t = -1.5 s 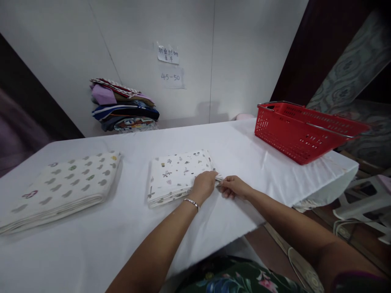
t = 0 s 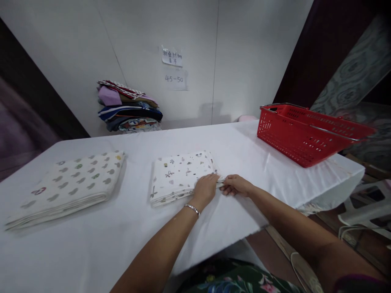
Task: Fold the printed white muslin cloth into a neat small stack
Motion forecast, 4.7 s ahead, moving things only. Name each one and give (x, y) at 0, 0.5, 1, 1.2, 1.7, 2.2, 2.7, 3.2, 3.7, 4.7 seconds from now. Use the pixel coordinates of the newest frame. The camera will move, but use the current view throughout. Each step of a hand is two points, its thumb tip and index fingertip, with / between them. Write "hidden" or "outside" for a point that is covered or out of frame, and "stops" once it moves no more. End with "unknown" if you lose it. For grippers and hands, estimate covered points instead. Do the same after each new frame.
left hand: (215, 182)/(219, 178) (220, 182)/(220, 180) (218, 178)/(219, 180) (220, 181)/(219, 180) (219, 182)/(220, 183) (215, 188)/(220, 184) (172, 202)/(179, 190) (165, 204)/(175, 194) stops
right hand: (222, 183)/(224, 184) (223, 178)/(223, 181) (223, 181)/(224, 180) (223, 182)/(224, 180) (224, 178)/(223, 181) (220, 178)/(221, 178) (221, 180)/(221, 175) (222, 176)/(221, 172) (221, 176)/(221, 171) (218, 176)/(223, 181)

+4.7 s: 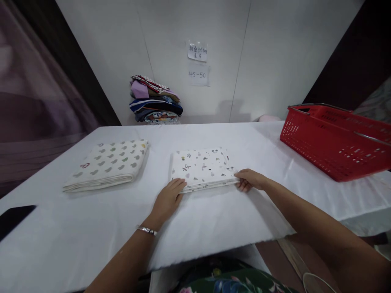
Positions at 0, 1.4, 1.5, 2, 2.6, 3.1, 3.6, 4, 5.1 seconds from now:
white muslin cloth with small prints: (203, 168) (202, 169) (201, 170) (202, 169) (201, 170) (199, 167) (193, 156) (192, 152) (191, 152)
left hand: (182, 192)/(187, 184) (180, 193)/(183, 183) (183, 185)/(184, 177) (189, 180)/(187, 171) (186, 167)/(181, 159) (178, 155)/(171, 150) (169, 155)/(167, 153) (180, 166)/(182, 163) (186, 164)/(189, 165)
right hand: (233, 175)/(237, 181) (233, 174)/(232, 167) (225, 172)/(223, 163) (215, 169)/(216, 160) (209, 160)/(211, 153) (208, 152)/(211, 148) (207, 150)/(205, 148) (208, 165)/(204, 165) (209, 164)/(206, 165)

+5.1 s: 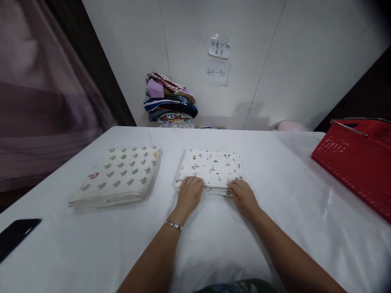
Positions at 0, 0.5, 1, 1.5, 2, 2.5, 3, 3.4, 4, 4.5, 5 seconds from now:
right hand: (231, 188)/(226, 187) (228, 192)/(224, 188) (228, 191)/(224, 188) (228, 193)/(224, 189) (227, 197)/(223, 189) (229, 194)/(223, 189) (231, 191)/(225, 186) (230, 193)/(224, 189) stops

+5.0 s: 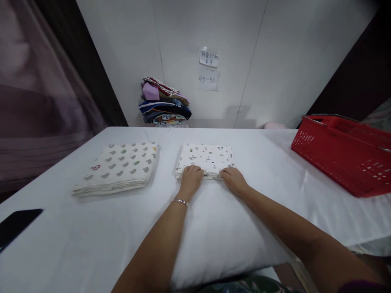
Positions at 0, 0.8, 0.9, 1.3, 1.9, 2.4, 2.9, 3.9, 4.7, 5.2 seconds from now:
white muslin cloth with small prints: (205, 160) (208, 162) (208, 162) (206, 162) (206, 160) (206, 161) (207, 161) (205, 162) (207, 162) (209, 167)
left hand: (203, 174)/(205, 174) (184, 174)/(190, 171) (183, 175)/(190, 171) (183, 178)/(189, 171) (202, 178)/(206, 173) (206, 180)/(212, 172) (206, 179)/(212, 174) (205, 181)/(213, 175) (181, 169)/(183, 167) (186, 182)/(180, 173)
right hand: (222, 177)/(219, 175) (225, 177)/(219, 175) (225, 177)/(218, 175) (225, 178)/(219, 175) (227, 178)/(219, 174) (227, 178)/(220, 175) (232, 160)/(230, 154) (215, 160)/(218, 153) (209, 165)/(209, 159) (214, 169)/(212, 161)

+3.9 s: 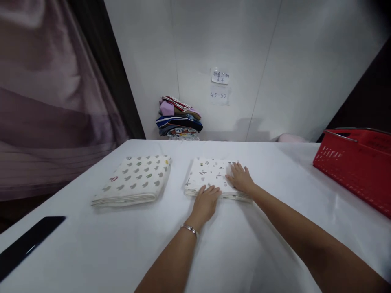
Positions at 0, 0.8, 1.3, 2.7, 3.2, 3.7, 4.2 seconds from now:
white muslin cloth with small prints: (215, 177) (218, 178) (220, 183) (211, 193) (212, 192) (213, 194) (209, 193)
left hand: (215, 198)/(223, 193) (191, 184)/(193, 181) (196, 198)/(190, 188) (178, 200)/(172, 189) (179, 197)/(173, 186) (191, 196)/(188, 189) (236, 222)/(237, 217)
right hand: (226, 176)/(229, 167) (220, 181)/(220, 173) (225, 185)/(223, 176) (223, 197)/(221, 187) (245, 197)/(246, 187) (248, 211)/(240, 205) (248, 219)/(238, 211)

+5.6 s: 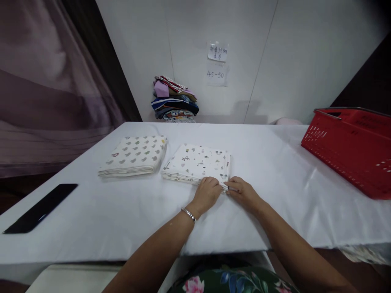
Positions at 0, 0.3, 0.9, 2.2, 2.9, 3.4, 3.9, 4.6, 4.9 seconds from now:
white muslin cloth with small prints: (199, 164) (199, 166) (198, 166) (204, 165) (211, 168) (215, 166) (213, 168) (212, 163) (206, 160)
left hand: (221, 189)/(220, 193) (221, 189)/(219, 192) (219, 189)/(219, 188) (178, 171)/(175, 174) (192, 182)/(187, 188) (194, 157)/(188, 151) (192, 160)/(183, 154) (186, 155)/(177, 146) (185, 156)/(177, 150)
right hand: (227, 191)/(221, 187) (226, 194)/(222, 185) (225, 193)/(222, 185) (237, 184)/(232, 179) (219, 170)/(215, 162) (212, 173)/(212, 164) (229, 151)/(231, 147) (223, 146)/(227, 141) (219, 146)/(223, 140)

